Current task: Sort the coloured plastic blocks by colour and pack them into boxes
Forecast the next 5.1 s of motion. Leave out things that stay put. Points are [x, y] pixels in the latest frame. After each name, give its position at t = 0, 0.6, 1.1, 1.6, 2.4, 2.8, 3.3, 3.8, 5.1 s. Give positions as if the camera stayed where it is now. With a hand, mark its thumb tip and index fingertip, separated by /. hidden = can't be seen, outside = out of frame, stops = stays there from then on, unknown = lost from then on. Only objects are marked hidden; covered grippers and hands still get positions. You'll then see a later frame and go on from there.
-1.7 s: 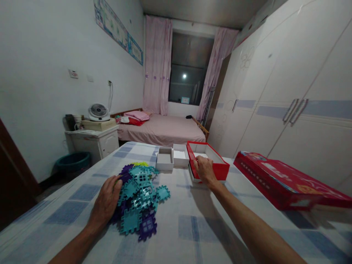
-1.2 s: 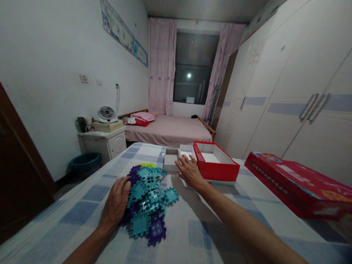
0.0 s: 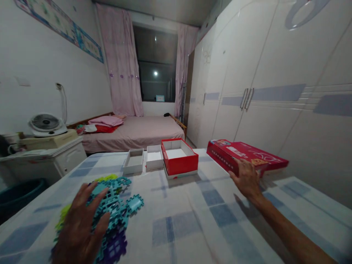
red printed shoebox with hinged lid: [234, 158] [236, 158] [237, 160] [249, 180] [246, 188] [264, 235] [257, 227] [256, 229] [260, 226]
left hand: [109, 214]/[108, 190] [194, 228]/[201, 210] [191, 227]/[195, 208] [195, 227]/[200, 210] [233, 197]/[238, 180] [243, 263]/[245, 244] outside/[241, 256] outside/[243, 252] outside/[242, 251]
right hand: [231, 170]/[234, 160] [239, 169]/[236, 163] [238, 164]/[237, 161] [255, 210]/[246, 204] [279, 190]/[271, 187] [310, 248]/[291, 225] [226, 226]/[223, 225] [227, 221]/[227, 225] unknown

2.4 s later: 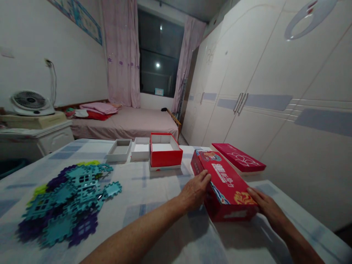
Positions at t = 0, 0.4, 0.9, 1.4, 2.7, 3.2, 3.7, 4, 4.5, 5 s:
red printed shoebox with hinged lid: [221, 185] [223, 225] [217, 217] [216, 219] [220, 216] [199, 202] [169, 172] [118, 157] [105, 158] [64, 177]
left hand: [206, 191]/[214, 177] [198, 245]/[203, 230] [199, 252]/[198, 240] [200, 251]/[200, 237] [205, 256]/[200, 236] outside/[170, 246] [106, 232]/[117, 221] [94, 219]/[105, 210] [96, 210]/[108, 202] unknown
right hand: [248, 189]/[243, 187] [259, 237]/[251, 219] [191, 214]/[189, 214] [193, 210]/[193, 214] unknown

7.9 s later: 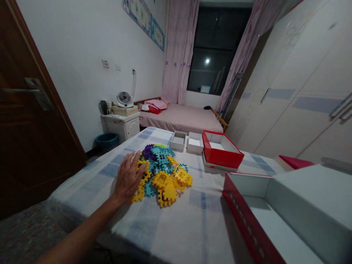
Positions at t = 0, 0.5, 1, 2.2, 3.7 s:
red printed shoebox with hinged lid: hidden hidden [346, 203] [264, 163] [263, 160]
flat magenta box lid: [295, 162] [295, 162] [295, 162] [295, 162] outside
shallow cream box base: hidden [305, 176] [305, 176] [305, 176] outside
left hand: [145, 165]/[142, 154] [149, 157]/[140, 146] [217, 195]/[227, 180] [214, 202]/[222, 195] [210, 200]/[218, 196]

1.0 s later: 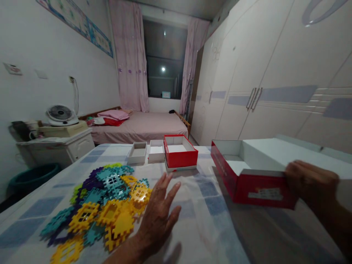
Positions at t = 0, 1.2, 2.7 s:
red printed shoebox with hinged lid: [256, 172] [214, 154] [212, 152]
flat magenta box lid: [223, 157] [223, 157] [277, 157]
shallow cream box base: [235, 158] [235, 158] [267, 173]
left hand: [174, 204]/[179, 185] [179, 209]/[185, 198] [177, 208]/[183, 200]
right hand: [281, 162]/[288, 177] [221, 167]/[215, 155] [274, 171]/[278, 175]

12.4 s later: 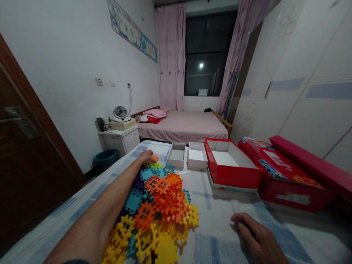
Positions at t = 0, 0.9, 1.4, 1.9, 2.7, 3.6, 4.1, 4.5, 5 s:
solid orange plastic block: [155, 158] [153, 149] [210, 230] [210, 230] hidden hidden hidden hidden hidden
heap of coloured plastic blocks: [155, 211] [155, 211] [155, 211] [150, 213] [168, 226] [161, 223] [166, 226] [176, 227] [186, 230]
left hand: [155, 161]/[153, 155] [156, 145]/[152, 147] [209, 210]/[212, 202] [166, 170]/[160, 162] [204, 194]/[201, 183] outside/[183, 238] outside/[204, 234] outside/[246, 234] [205, 211]/[197, 190]
right hand: [237, 222]/[231, 224] [238, 222]/[232, 224] [239, 225]/[232, 224] [239, 225]/[232, 226] [239, 225]/[233, 226] [185, 180]/[186, 171] [195, 195]/[194, 188] [237, 216]/[232, 211] [239, 205]/[235, 203]

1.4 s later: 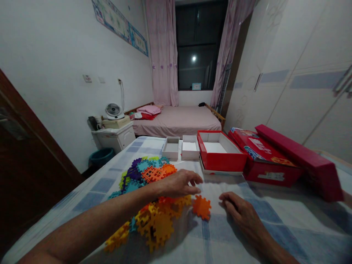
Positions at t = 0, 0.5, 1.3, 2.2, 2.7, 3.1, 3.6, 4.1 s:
heap of coloured plastic blocks: [150, 202] [149, 200] [164, 207] [158, 205] [162, 207] [172, 206] [180, 208] [171, 208]
left hand: [199, 190]/[202, 184] [162, 162]/[156, 155] [196, 179]/[194, 170] outside/[178, 213] [187, 256]/[195, 209] [229, 247]/[230, 206] [197, 192]/[190, 176] [123, 204]/[116, 182]
right hand: [225, 200]/[220, 201] [225, 200]/[220, 202] [225, 200]/[220, 202] [179, 168]/[180, 161] [188, 180]/[188, 175] [224, 193]/[221, 190] [226, 185]/[223, 185] [162, 175]/[163, 165]

